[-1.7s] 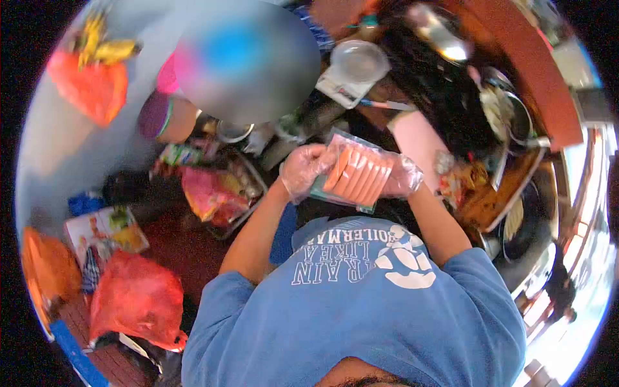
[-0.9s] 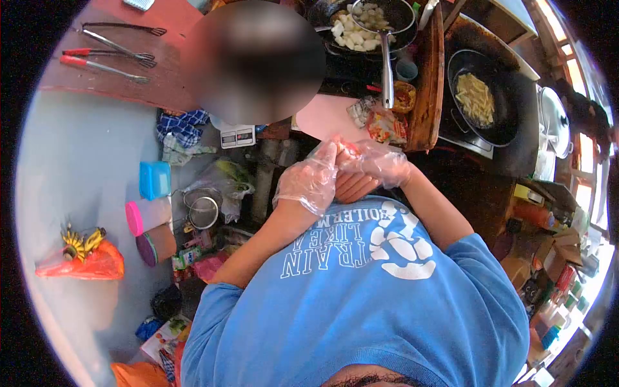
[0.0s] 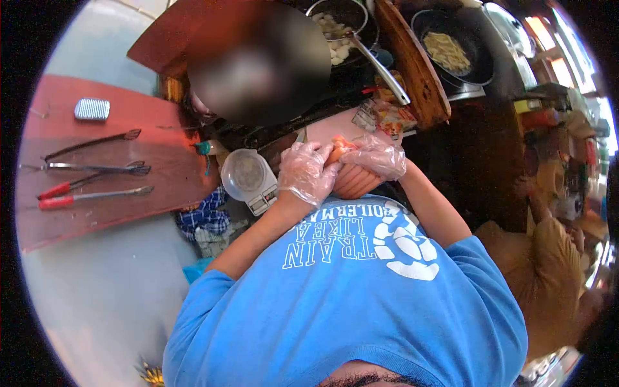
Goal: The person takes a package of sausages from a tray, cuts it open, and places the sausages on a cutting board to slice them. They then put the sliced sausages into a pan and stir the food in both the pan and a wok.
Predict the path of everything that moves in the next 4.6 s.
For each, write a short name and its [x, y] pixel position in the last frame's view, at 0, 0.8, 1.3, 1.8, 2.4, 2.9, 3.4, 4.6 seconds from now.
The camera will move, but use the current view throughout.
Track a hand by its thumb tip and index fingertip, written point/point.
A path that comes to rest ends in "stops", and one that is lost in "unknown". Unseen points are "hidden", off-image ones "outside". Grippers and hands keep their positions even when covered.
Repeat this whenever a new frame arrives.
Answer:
plastic package of sausages: [356, 178] [397, 171] [423, 169] [386, 170] [293, 161] [282, 154] stops
orange sausage: [336, 154] [364, 162] [349, 142] [339, 131] [339, 131] [339, 135] stops
orange sausage: [340, 145] [368, 157] [348, 139] [336, 129] stops
small knife with a blue handle: [300, 137] [300, 137] [300, 137] [296, 146] [298, 154] [299, 161] [323, 145] [326, 141]
left hand: [336, 163]/[329, 145] [389, 150]/[383, 147] [347, 128]/[344, 117] [301, 156]/[293, 145] [274, 197]/[263, 182] [299, 179]/[296, 171] [314, 162]/[318, 143] [319, 145]/[319, 147]
right hand: [344, 152]/[342, 159] [386, 142]/[382, 153] [423, 149]/[414, 154] [393, 147]/[385, 147] [300, 154]/[295, 147] [337, 128]/[331, 122] [347, 135]/[339, 135] [345, 134]/[337, 133]

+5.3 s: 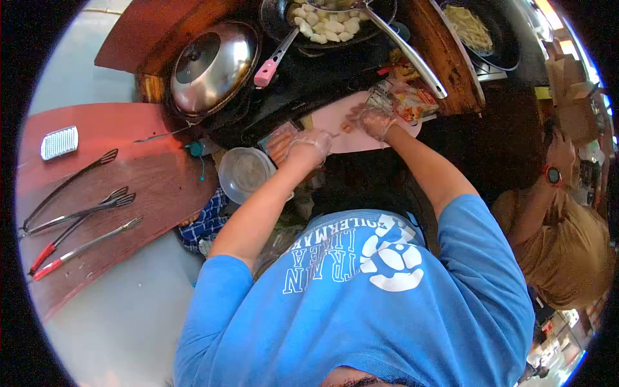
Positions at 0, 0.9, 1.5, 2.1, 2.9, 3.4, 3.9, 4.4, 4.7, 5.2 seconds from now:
orange sausage: [352, 124] [364, 122] [371, 118] [383, 128] [382, 136] [381, 129] [383, 124] [402, 137] [403, 133] [405, 146]
small knife with a blue handle: [333, 135] [319, 125] stops
left hand: [326, 138]/[321, 140] [360, 131]/[356, 123] [364, 138]/[361, 131] [381, 144]/[377, 148] [388, 143]/[381, 147] [376, 136]/[380, 141] [375, 132]/[381, 134] [408, 154]/[406, 152] [406, 142]/[401, 144] [404, 146]/[397, 148]
right hand: [361, 122]/[351, 115] [366, 128]/[366, 131] [373, 103]/[371, 105] [389, 116]/[382, 117] [381, 132]/[378, 130] [391, 106]/[383, 115] [397, 103]/[386, 113] [391, 111]/[395, 126] [392, 105]/[393, 120] [393, 121]/[386, 133]

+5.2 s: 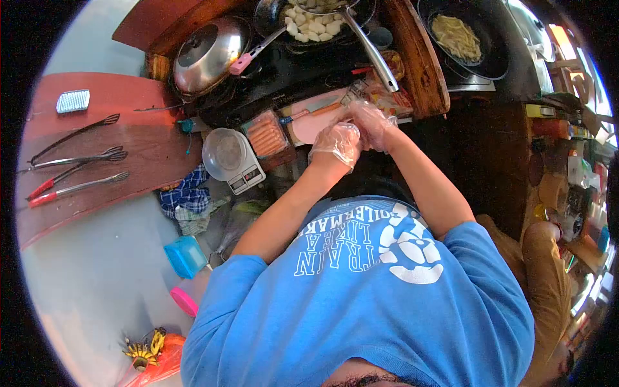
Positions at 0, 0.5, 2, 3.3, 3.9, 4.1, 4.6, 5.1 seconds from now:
orange sausage: [363, 138] [365, 142] [361, 133] [353, 121] [353, 117] [351, 116] [349, 118] [347, 130]
left hand: [357, 136]/[351, 139] [359, 141]/[355, 139] [338, 130]/[336, 129] [348, 127]/[345, 125] [345, 124]/[344, 122] [342, 123]/[339, 124] [345, 126]/[343, 116] [341, 136]/[343, 133]

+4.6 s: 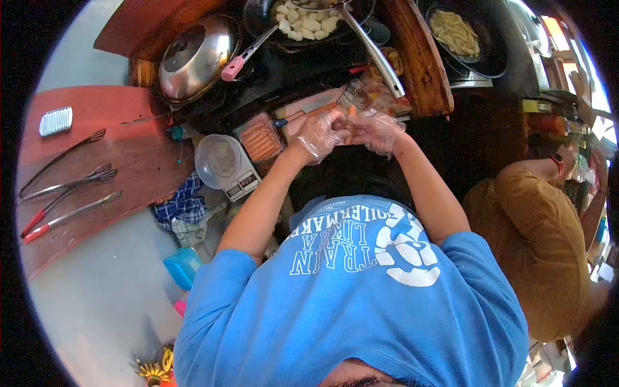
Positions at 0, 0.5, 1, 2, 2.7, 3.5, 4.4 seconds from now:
orange sausage: [350, 122] [349, 136] [342, 130] [334, 121] [335, 124] [332, 125] [369, 131]
small knife with a blue handle: [289, 118] [289, 118] [289, 118] hidden [316, 124] [317, 126] [349, 135]
left hand: [346, 130]/[343, 120] [343, 142]/[345, 139] [351, 136]/[351, 133] [294, 121]/[293, 109] [301, 124]/[304, 125] [305, 129]/[306, 129] [355, 144]/[350, 141]
right hand: [350, 112]/[343, 118] [342, 114]/[336, 126] [338, 117]/[334, 125] [340, 122]/[336, 116] [345, 119]/[343, 117] [346, 123]/[345, 122] [361, 132]/[363, 128]

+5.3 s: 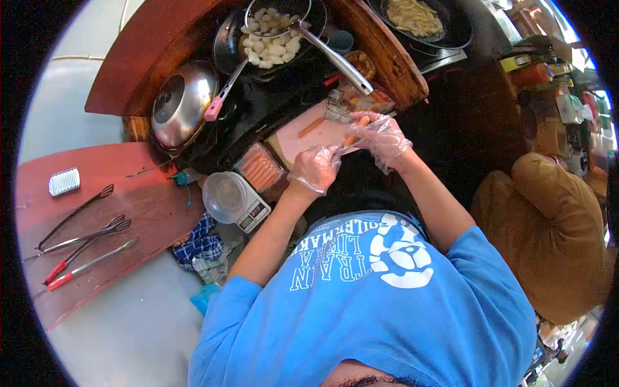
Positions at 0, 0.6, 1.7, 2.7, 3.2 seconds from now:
orange sausage: [355, 133] [360, 141] hidden [327, 138] [331, 141]
small knife with a blue handle: [346, 151] [359, 160] [355, 165] [326, 143] [315, 134]
left hand: [339, 154]/[337, 146] [346, 162]/[343, 156] [350, 163]/[344, 163] [319, 149]/[315, 149] [306, 137]/[305, 134]
right hand: [353, 127]/[351, 116] [357, 134]/[356, 124] [340, 138]/[347, 147] [326, 117]/[322, 129] [313, 140]/[318, 143]

